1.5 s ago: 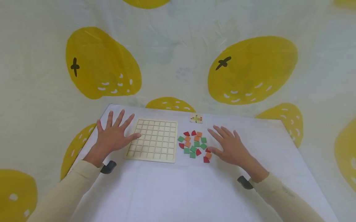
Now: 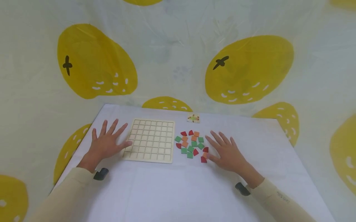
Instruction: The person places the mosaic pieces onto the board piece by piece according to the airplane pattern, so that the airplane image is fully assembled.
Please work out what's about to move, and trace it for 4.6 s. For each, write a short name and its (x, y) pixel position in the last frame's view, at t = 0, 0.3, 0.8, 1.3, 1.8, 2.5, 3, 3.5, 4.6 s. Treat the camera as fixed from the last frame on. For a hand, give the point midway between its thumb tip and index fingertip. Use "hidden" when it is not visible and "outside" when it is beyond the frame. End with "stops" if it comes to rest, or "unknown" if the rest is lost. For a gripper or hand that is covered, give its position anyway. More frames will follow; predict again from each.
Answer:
right hand: (210, 147) (211, 149) (209, 153) (207, 160) (205, 162) (206, 159) (206, 158) (204, 157) (200, 158)

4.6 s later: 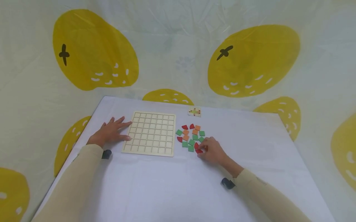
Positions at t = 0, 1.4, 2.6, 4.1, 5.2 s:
red quarter-circle mosaic piece: (199, 151) (196, 149) (189, 143) (180, 138) (175, 135)
right hand: (201, 152) (198, 150) (190, 144) (181, 140) (177, 137)

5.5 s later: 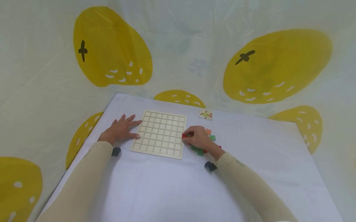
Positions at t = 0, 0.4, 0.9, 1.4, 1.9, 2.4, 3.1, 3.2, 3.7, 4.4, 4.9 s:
red quarter-circle mosaic piece: (184, 136) (183, 134) (182, 133) (181, 131) stops
right hand: (185, 138) (185, 137) (183, 135) (183, 133) (182, 132) (182, 130) (181, 129) (181, 129) (181, 129) (182, 129) (187, 130)

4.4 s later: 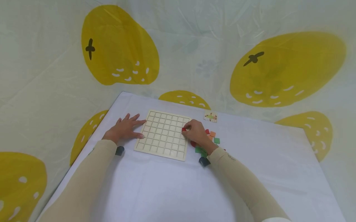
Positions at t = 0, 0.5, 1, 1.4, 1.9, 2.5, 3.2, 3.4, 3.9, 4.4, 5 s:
right hand: (186, 130) (191, 131) (196, 134) (202, 137) (213, 146) (225, 153) (225, 159) (225, 158) (225, 158) (223, 159) (219, 155)

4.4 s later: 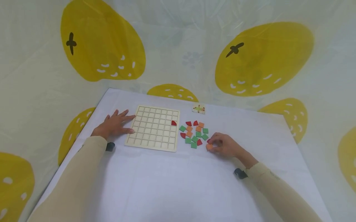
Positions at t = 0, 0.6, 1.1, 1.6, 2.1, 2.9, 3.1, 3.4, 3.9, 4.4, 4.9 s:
orange square mosaic piece: (209, 147) (205, 144) (199, 142) (196, 140) (192, 139) (186, 137) (185, 136) (184, 135) (181, 134) (179, 133) (178, 132)
right hand: (211, 148) (207, 144) (201, 143) (198, 141) (194, 140) (188, 138) (187, 137) (187, 136) (184, 136) (182, 134) (181, 134)

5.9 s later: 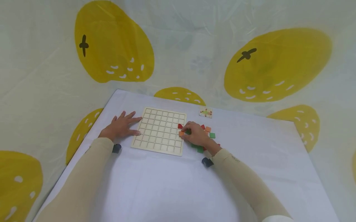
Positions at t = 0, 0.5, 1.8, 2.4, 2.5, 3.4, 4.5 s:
right hand: (183, 135) (183, 134) (182, 132) (182, 132) (182, 132) (193, 131) (213, 132)

